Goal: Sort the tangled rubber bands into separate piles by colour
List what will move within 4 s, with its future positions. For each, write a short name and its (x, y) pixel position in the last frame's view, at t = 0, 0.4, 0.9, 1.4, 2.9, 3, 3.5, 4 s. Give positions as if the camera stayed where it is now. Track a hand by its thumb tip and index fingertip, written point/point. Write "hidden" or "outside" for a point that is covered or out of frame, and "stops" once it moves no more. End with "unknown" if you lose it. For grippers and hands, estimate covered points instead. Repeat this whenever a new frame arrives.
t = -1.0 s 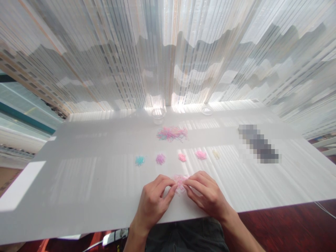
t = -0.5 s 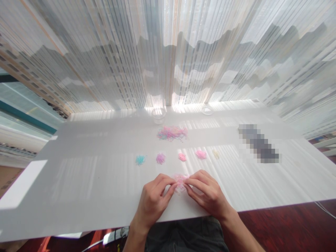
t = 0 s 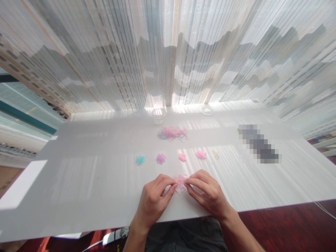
single pink rubber band: (185, 182) (196, 157) (186, 158) hidden hidden hidden hidden hidden
right hand: (188, 183)/(184, 184) (200, 159)/(198, 158) (188, 156)/(187, 159) (190, 162)/(188, 162) (185, 184)/(181, 183) stops

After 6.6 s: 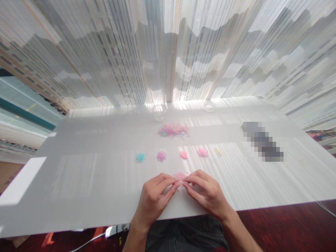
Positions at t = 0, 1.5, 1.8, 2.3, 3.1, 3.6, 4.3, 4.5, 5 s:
single pale yellow rubber band: hidden hidden hidden hidden hidden hidden (188, 180) (217, 156) (221, 152)
right hand: (186, 184)/(184, 183) (187, 184)/(184, 184) (186, 185)/(183, 185) (187, 184)/(185, 186) (188, 183)/(184, 187) (187, 185)/(183, 183) (194, 179)/(192, 180) (218, 159)/(216, 159) (224, 153)/(223, 153)

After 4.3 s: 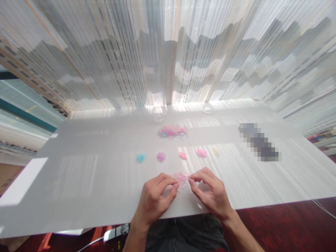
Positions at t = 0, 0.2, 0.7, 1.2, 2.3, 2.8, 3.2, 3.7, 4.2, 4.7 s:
single pale yellow rubber band: (187, 179) (215, 156) (219, 153) hidden hidden hidden hidden hidden hidden hidden
right hand: (193, 179)/(191, 179) (216, 159)/(215, 159) (222, 153)/(222, 154) (203, 180)/(201, 177) (185, 189)/(182, 191) (185, 187)/(182, 187) (187, 186)/(184, 184) (187, 185)/(183, 183) (186, 185)/(185, 186) (187, 185)/(185, 186)

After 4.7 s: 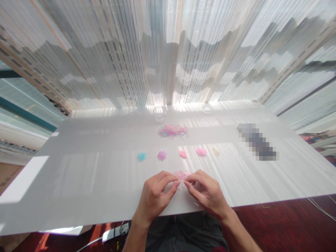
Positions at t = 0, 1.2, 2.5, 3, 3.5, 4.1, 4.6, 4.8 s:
left hand: (177, 183)/(179, 183) (177, 183)/(179, 184) (176, 182)/(177, 183) (176, 181)/(178, 183) (175, 181)/(177, 183) (169, 178)/(176, 175) (172, 185)/(174, 181) (172, 184)/(174, 182)
right hand: (187, 182)/(186, 183) (188, 181)/(187, 184) (235, 145)/(233, 146) (246, 137)/(257, 129) (246, 134)/(258, 127) (195, 175)/(193, 168) (194, 178)/(190, 179) (194, 178)/(190, 179)

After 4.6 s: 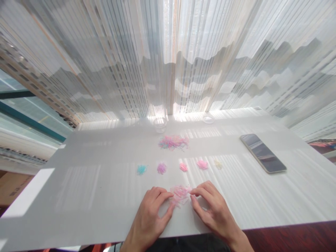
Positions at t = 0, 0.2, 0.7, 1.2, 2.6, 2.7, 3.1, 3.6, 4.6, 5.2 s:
left hand: (171, 202)/(174, 197) (172, 200)/(174, 198) (173, 195)/(175, 196) (175, 192)/(176, 194) (177, 191)/(178, 191) (177, 191)/(178, 191) (176, 190)/(177, 191) stops
right hand: (194, 195)/(190, 196) (195, 194)/(190, 196) (194, 193)/(190, 195) (195, 192)/(190, 192) (191, 193)/(187, 193) (192, 193)/(187, 192) (192, 192)/(188, 191) (250, 148)/(267, 139) (221, 180)/(218, 174) (191, 193)/(186, 185)

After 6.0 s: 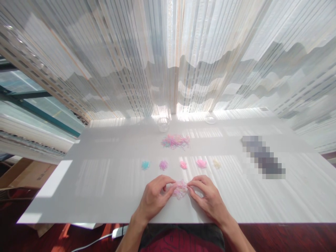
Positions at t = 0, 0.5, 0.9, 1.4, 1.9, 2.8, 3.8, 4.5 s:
small tangle of pink rubber bands: (180, 189) (185, 189) (184, 189) (186, 188) (185, 189) (183, 191) (185, 189) (188, 189)
left hand: (174, 186)/(175, 184) (182, 187)/(185, 185) (181, 187)/(185, 185) (182, 189)/(186, 187) (183, 188)/(184, 190) (185, 190)/(187, 191) (190, 191)/(190, 181) (189, 187)/(191, 187)

